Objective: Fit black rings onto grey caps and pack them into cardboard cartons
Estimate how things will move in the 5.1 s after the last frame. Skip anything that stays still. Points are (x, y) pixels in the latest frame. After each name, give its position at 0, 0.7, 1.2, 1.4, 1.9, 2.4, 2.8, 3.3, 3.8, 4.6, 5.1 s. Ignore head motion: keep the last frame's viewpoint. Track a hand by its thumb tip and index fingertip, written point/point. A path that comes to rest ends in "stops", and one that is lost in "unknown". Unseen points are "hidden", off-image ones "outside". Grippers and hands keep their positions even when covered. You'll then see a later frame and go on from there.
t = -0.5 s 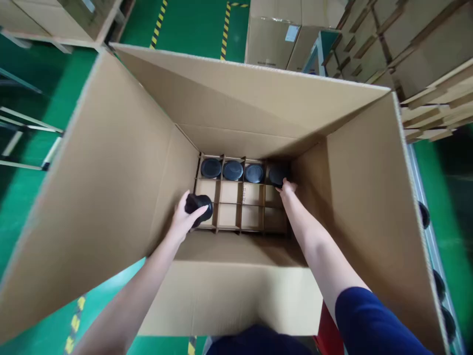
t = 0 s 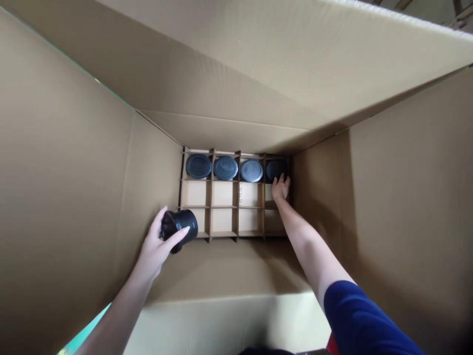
grey cap with black ring: (180, 228) (200, 195) (193, 198) (195, 201) (197, 197) (195, 195) (195, 195) (195, 195) hidden hidden hidden
left hand: (185, 227)/(164, 208) (209, 200)/(195, 184) (207, 190)/(200, 177) (213, 200)/(207, 187) (211, 199)/(203, 185) (218, 190)/(210, 174) (253, 182)/(246, 171) (271, 224)/(267, 212) (348, 345)/(325, 304) unknown
right hand: (275, 179)/(282, 174) (265, 207)/(265, 204) (274, 278)/(271, 267) (271, 276)/(269, 263) (269, 275)/(267, 264) (265, 262)/(259, 258) (268, 262)/(260, 259) (280, 291)/(268, 281) (314, 347)/(310, 340) outside unknown

